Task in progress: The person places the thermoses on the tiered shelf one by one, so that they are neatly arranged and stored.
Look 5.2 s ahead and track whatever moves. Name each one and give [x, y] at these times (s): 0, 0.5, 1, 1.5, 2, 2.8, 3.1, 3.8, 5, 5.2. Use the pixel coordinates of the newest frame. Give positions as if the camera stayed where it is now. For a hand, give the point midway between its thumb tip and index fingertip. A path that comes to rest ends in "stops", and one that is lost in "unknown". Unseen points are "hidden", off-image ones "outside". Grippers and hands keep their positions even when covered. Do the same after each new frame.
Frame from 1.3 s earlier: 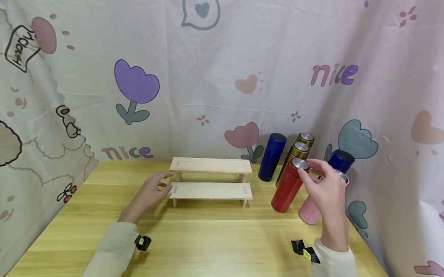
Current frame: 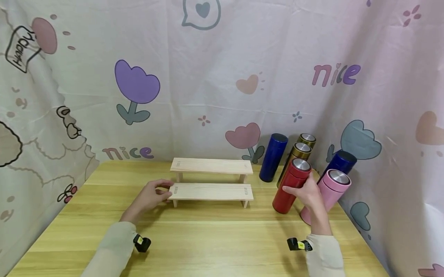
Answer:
red thermos: [291, 186] [292, 186] [292, 186] [291, 185] [287, 180] [276, 166] [270, 162] [253, 156] [228, 143] [225, 142]
right hand: [291, 180] [291, 179] [291, 180] [290, 178] [287, 173] [275, 157] [269, 153] [251, 146] [224, 133] [221, 133]

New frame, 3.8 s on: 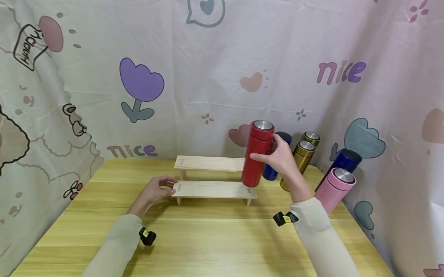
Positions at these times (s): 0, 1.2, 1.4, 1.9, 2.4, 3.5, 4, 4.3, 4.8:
red thermos: [257, 154] [232, 141] [229, 140] [221, 136] [212, 134] [196, 134] [191, 135] stops
right hand: [255, 144] [228, 131] [225, 131] [217, 127] [207, 124] [190, 124] [185, 125] stops

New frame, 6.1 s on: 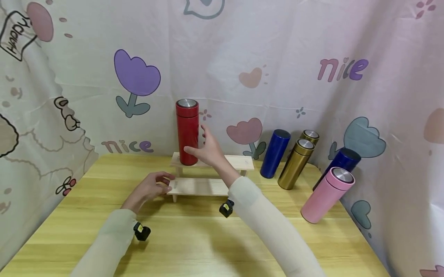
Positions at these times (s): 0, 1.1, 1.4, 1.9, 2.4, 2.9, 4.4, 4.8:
right hand: [187, 135] [239, 164] [265, 172] [306, 180] [337, 182] [348, 179] [323, 203] [321, 204]

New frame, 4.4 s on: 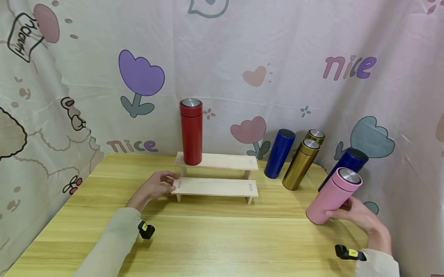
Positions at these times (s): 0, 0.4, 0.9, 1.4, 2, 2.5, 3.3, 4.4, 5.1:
pink thermos: [334, 196] [333, 196] [333, 196] [332, 192] [327, 179] [319, 172] [311, 171] [303, 169] [295, 168]
right hand: [329, 205] [326, 205] [326, 204] [325, 201] [318, 190] [309, 183] [300, 180] [292, 178] [284, 176]

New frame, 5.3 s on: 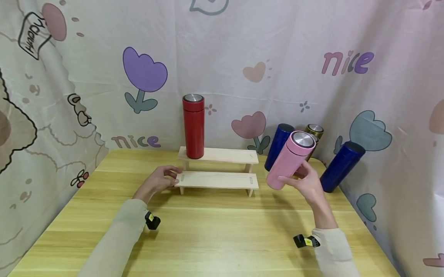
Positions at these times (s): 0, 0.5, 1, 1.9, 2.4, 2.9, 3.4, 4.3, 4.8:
pink thermos: [291, 160] [285, 159] [279, 154] [265, 148] [260, 146] [256, 144] [251, 143] [243, 132] [238, 129]
right hand: [280, 170] [275, 169] [270, 163] [257, 157] [253, 155] [248, 154] [245, 150] [237, 140] [232, 136]

